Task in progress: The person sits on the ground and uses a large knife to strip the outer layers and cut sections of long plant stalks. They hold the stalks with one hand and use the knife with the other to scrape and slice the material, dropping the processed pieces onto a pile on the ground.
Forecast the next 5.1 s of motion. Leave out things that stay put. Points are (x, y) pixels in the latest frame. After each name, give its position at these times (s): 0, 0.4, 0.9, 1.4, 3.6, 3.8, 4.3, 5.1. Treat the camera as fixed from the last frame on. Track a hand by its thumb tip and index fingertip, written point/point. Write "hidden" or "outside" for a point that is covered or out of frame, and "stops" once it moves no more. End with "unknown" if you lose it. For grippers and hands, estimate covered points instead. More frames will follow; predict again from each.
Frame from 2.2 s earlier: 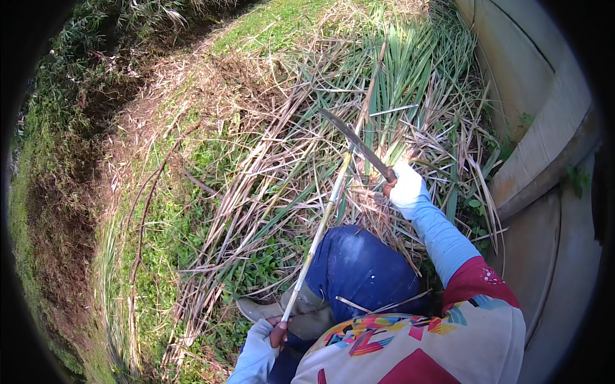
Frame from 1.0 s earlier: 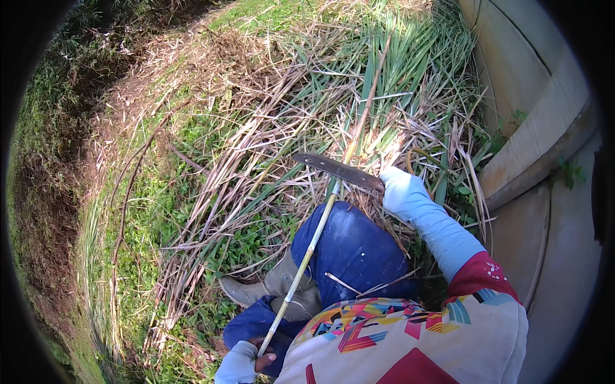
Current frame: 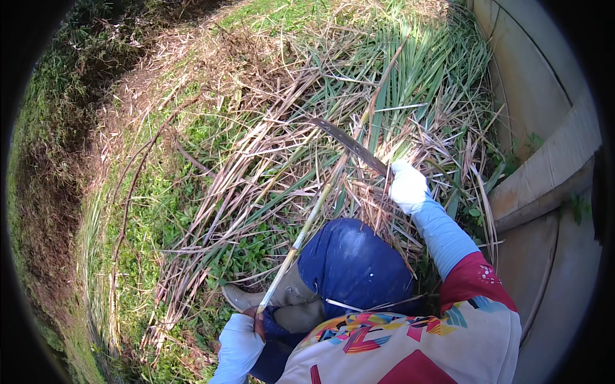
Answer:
large machete knife: (354, 147) (314, 187) (408, 149) (321, 166) (416, 127) (363, 161) (382, 129) (384, 127)
long green-yellow cane stalk: (317, 208) (300, 210) (304, 201) (294, 206) (308, 212) (301, 207) (309, 223) (329, 224)
left hand: (260, 316)/(257, 311) (242, 319)/(241, 313) (228, 341)/(225, 339) (219, 344)/(213, 332) (202, 373)/(200, 372) (203, 368)/(201, 363) outside/(216, 378) (237, 382)/(232, 377)
right hand: (390, 182)/(392, 176) (368, 203)/(369, 192) (402, 171)/(405, 162) (371, 193)/(374, 183) (412, 167)/(420, 162) (386, 208)/(394, 196) (395, 166)/(401, 160) (405, 165)/(407, 159)

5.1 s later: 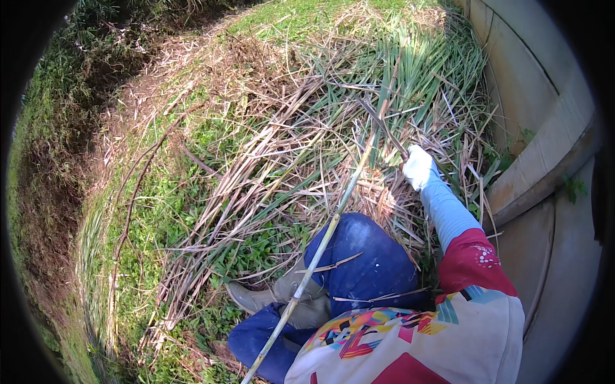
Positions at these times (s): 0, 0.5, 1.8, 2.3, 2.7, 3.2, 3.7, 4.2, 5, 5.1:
large machete knife: (385, 130) (354, 171) (377, 128) (305, 242) (365, 138) (315, 195) (374, 149) (379, 119) (364, 130) (384, 117)
long green-yellow cane stalk: (334, 221) (337, 205) (318, 205) (310, 206) (311, 208) (305, 219) (307, 207) (312, 211) (306, 215) (312, 212)
left hand: (239, 379)/(235, 374) (301, 263)/(295, 260) (239, 337)/(233, 337) (231, 337)/(226, 335) (226, 347)/(224, 347) (226, 356)/(223, 354) (203, 373)/(201, 369) (202, 375)/(199, 373) (197, 380)/(193, 378) (203, 378)/(199, 378)
right hand: (405, 164)/(408, 159) (390, 198)/(390, 189) (402, 159)/(402, 157) (365, 235)/(363, 221) (393, 176)/(398, 168) (367, 212)/(368, 201) (397, 187)/(402, 178) (397, 155)/(404, 151) (390, 160)/(391, 156) (401, 149)/(403, 147)

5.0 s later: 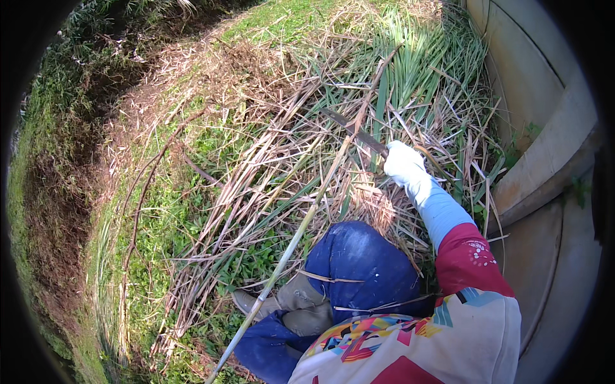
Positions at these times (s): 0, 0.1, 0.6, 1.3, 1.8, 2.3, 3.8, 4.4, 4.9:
large machete knife: (359, 133) (380, 118) (317, 196) (315, 224) (373, 154) (351, 185) (339, 216) (322, 235) (360, 148)
long green-yellow cane stalk: (306, 223) (312, 220) (301, 231) (296, 247) (322, 246) (330, 224) (322, 236) (334, 211) (323, 217)
left hand: outside outside outside outside (226, 383)/(211, 374) (307, 284)/(300, 283) (281, 308)/(288, 312) (271, 318)/(268, 314) (252, 333)/(253, 329)
right hand: (388, 164)/(390, 159) (399, 151)/(402, 148) (370, 212)/(371, 201) (371, 223)/(368, 211) (401, 177)/(402, 175) (389, 206)/(390, 200) (390, 221)/(389, 210) (378, 235)/(376, 226) (399, 163)/(399, 161)

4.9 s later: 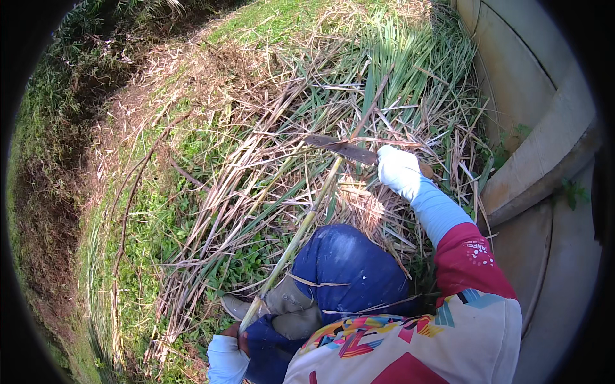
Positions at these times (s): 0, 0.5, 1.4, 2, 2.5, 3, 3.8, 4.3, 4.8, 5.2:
large machete knife: (345, 150) (335, 154) (378, 136) (362, 153) (388, 137) (386, 133) (347, 158) (343, 143) (373, 135) (437, 121)
long green-yellow cane stalk: (308, 220) (300, 217) (310, 230) (316, 229) (322, 220) (320, 223) (306, 228) (293, 235) (299, 234) (302, 240)
left hand: (241, 338)/(243, 334) (237, 336)/(235, 325) (232, 353)/(236, 351) (244, 355)/(246, 354) (251, 351)/(253, 354) (250, 350)/(252, 354) (215, 383)/(215, 374) outside/(173, 379) (184, 382)/(178, 378) outside
right hand: (385, 165)/(385, 162) (378, 170)/(377, 166) (394, 172)/(397, 171) (384, 191)/(388, 185) (395, 174)/(400, 170) (398, 171)/(401, 167) (380, 195)/(383, 186) (376, 182)/(380, 176) (401, 162)/(402, 159) (425, 153)/(427, 150)

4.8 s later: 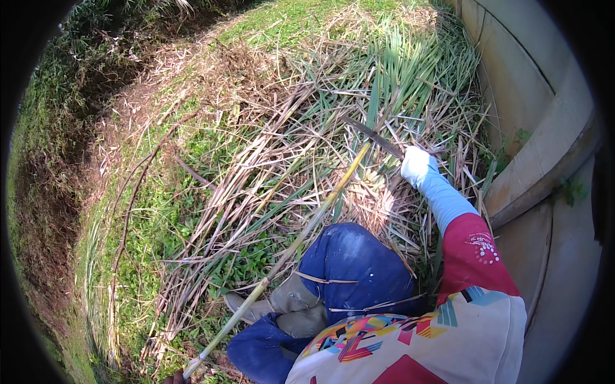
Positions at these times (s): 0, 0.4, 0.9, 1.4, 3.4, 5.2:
large machete knife: (378, 139) (438, 127) (311, 220) (393, 167) (326, 174) (343, 170)
long green-yellow cane stalk: (305, 233) (306, 241) (283, 247) (267, 247) (229, 249) (214, 247)
left hand: (184, 381)/(178, 376) outside outside outside outside unknown
right hand: (404, 166)/(405, 163) (427, 158)/(429, 155) (364, 233)/(364, 220) (399, 194)/(403, 185) (353, 220)/(360, 205) (376, 205)/(379, 196)

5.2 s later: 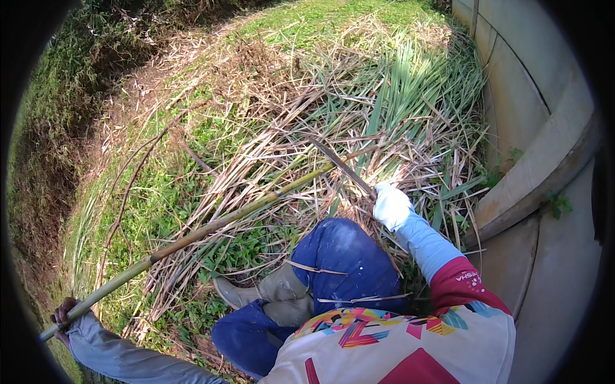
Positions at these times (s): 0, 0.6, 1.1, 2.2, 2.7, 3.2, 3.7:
large machete knife: (345, 169) (385, 202) (382, 202) (325, 184) (327, 186) (380, 163) (382, 161)
long green-yellow cane stalk: (213, 227) (246, 240) (237, 228) (251, 243) (251, 247) (265, 248) (262, 246)
right hand: (373, 205)/(376, 197) (395, 201)/(400, 190) (391, 197)/(394, 189) (364, 212)/(365, 205) (360, 218)/(363, 210) (394, 191)/(396, 189) (398, 185)/(401, 186)

